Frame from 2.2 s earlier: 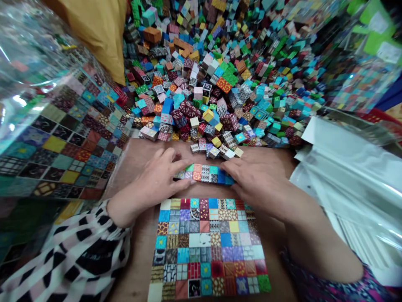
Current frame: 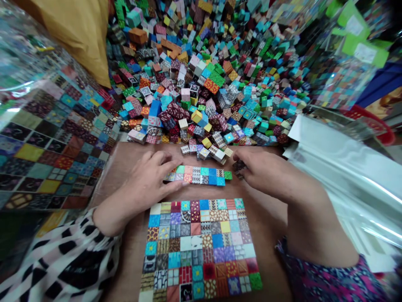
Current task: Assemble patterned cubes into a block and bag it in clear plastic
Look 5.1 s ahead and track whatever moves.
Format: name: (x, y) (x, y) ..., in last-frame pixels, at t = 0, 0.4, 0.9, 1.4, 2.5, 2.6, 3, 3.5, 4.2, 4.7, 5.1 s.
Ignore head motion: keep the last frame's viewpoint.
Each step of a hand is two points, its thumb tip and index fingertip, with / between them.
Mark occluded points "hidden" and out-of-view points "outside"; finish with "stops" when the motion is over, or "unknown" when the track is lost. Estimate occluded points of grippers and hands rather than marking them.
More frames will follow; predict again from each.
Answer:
small cluster of gray cubes: (239, 166) (237, 167) (237, 168) (235, 168) (233, 166) stops
right hand: (244, 167)/(232, 165) (245, 167)/(230, 166) (239, 165)/(226, 161) (242, 161)/(237, 161) (241, 166)/(235, 163) (240, 165)/(234, 163) (239, 166)/(231, 163) (240, 167)/(233, 166) (244, 167)/(234, 164) (241, 166)/(232, 165) (236, 166)/(232, 165)

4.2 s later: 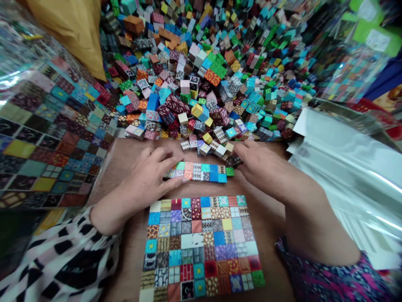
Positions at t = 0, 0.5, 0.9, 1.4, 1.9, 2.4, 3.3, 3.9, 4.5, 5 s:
right hand: (246, 163)/(235, 160) (244, 162)/(234, 161) (238, 162)/(234, 161) (241, 160)/(234, 160) (240, 161)/(236, 162) (238, 161)/(235, 161) stops

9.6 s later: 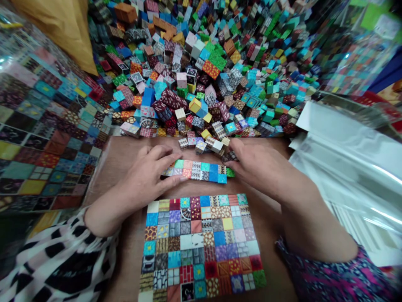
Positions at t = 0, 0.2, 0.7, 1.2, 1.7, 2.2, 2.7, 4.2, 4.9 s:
right hand: (228, 159)/(234, 156) (229, 159)/(234, 155) (226, 159)/(231, 154) (225, 159)/(231, 153) (226, 159)/(231, 153) (226, 158)/(231, 154) (237, 152)/(236, 152) (236, 163)/(232, 168) (255, 177)/(246, 171)

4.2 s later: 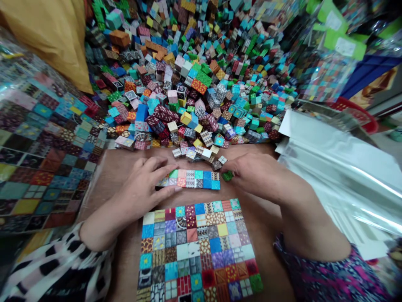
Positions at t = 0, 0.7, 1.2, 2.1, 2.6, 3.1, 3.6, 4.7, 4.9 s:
left hand: (179, 188)/(177, 166) (177, 183)/(177, 164) (175, 176)/(175, 164) (134, 181)/(146, 173) (120, 189)/(139, 180) (121, 205)/(142, 185) (138, 207)/(144, 184) (147, 202)/(150, 185) (149, 201)/(150, 184)
right hand: (227, 171)/(224, 175) (244, 183)/(237, 177) (268, 223)/(264, 205) (271, 222)/(263, 204) (270, 222)/(263, 204) (268, 222)/(262, 205) (268, 221)/(261, 205) (244, 188)/(236, 176) (278, 266)/(256, 259)

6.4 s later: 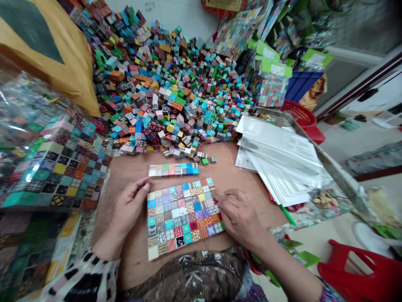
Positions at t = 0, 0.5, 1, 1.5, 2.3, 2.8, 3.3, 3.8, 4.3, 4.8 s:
two-row strip of patterned cubes: (174, 169) (174, 169) (174, 169) (174, 170) (174, 171) (185, 220) (189, 234) (188, 237) (188, 238) (187, 241)
small cluster of blue cubes: (193, 169) (193, 169) (193, 169) (192, 169) (193, 169) (212, 214) (213, 225) (212, 230) (212, 230) (211, 234)
left hand: (149, 185)/(150, 178) (150, 184)/(150, 178) (149, 185)/(150, 178) (159, 180)/(154, 162) (159, 179)/(159, 168) (157, 236)/(164, 213) (157, 258)/(167, 228) (155, 275)/(159, 231) (156, 267)/(161, 234) (155, 270)/(157, 234)
right hand: (223, 206)/(213, 208) (221, 197)/(212, 200) (213, 185)/(210, 188) (196, 177)/(190, 167) (194, 173)/(191, 167) (213, 221)/(206, 206) (214, 232)/(204, 218) (215, 234)/(205, 221) (215, 235)/(204, 219) (209, 240)/(200, 221)

